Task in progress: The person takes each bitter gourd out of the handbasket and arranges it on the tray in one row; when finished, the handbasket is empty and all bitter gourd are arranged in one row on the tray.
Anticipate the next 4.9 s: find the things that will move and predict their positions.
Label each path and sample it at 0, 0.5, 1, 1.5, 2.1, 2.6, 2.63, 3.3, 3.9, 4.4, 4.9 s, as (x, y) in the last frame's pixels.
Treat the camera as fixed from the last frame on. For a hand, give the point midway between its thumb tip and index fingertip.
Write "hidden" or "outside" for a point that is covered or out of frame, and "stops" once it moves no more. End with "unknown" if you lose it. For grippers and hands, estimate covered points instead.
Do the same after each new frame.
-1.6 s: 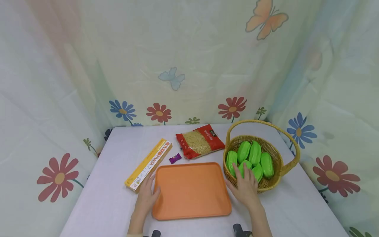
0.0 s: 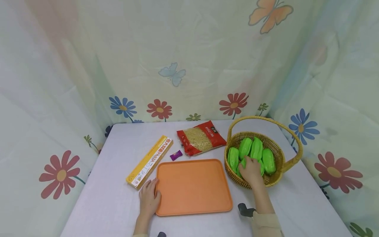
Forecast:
right hand: (251, 160) (251, 157) (249, 159) (250, 160) (255, 159) (250, 159) (250, 159) (255, 156) (253, 156) (253, 155) (252, 151)

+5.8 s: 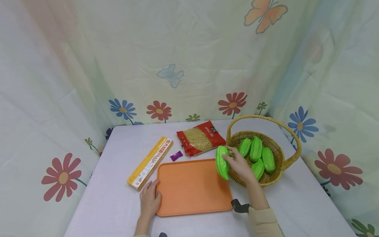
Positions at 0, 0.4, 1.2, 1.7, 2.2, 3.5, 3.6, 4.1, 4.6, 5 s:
green bitter gourd: (222, 163) (208, 169) (183, 185) (173, 188) (167, 189) stops
right hand: (232, 150) (216, 157) (190, 173) (180, 176) (174, 178) (184, 169) (187, 167) (207, 154) (231, 146) (243, 145)

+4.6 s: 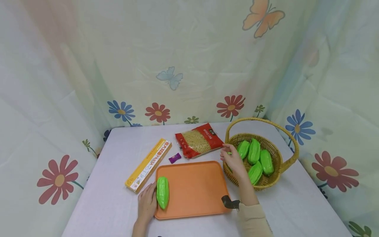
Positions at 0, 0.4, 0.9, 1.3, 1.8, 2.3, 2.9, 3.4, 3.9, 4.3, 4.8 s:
green bitter gourd: (232, 162) (232, 162) (232, 162) (231, 163) (231, 164) (231, 163) (231, 159) (223, 160) (211, 166) (198, 174) (187, 183)
right hand: (230, 148) (241, 147) (244, 150) (242, 153) (241, 155) (242, 153) (243, 148) (234, 149) (220, 155) (206, 163) (195, 173)

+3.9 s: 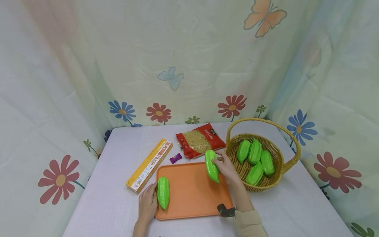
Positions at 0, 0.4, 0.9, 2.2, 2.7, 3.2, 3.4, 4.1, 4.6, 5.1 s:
green bitter gourd: (211, 167) (199, 174) (187, 184) (176, 192) (176, 192) (179, 192) stops
right hand: (221, 155) (207, 163) (195, 173) (186, 180) (187, 181) (188, 181) (190, 179) (210, 161) (231, 147) (247, 137)

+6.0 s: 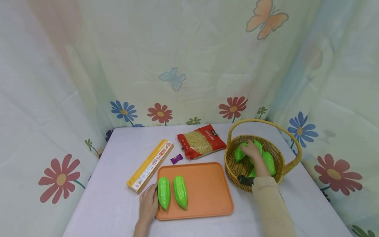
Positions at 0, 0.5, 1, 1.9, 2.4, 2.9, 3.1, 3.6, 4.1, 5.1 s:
green bitter gourd: (240, 153) (237, 152) (237, 152) (235, 157) (234, 159) (234, 156) (233, 153) (231, 152) (224, 157) (198, 180)

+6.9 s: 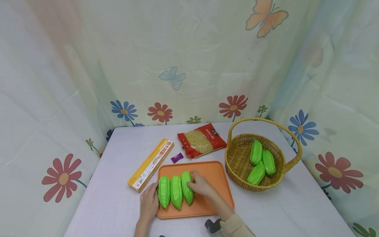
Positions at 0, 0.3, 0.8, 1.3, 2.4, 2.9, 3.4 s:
right hand: (197, 177) (198, 177) (205, 167) (216, 157) (258, 135) (269, 138) (263, 142)

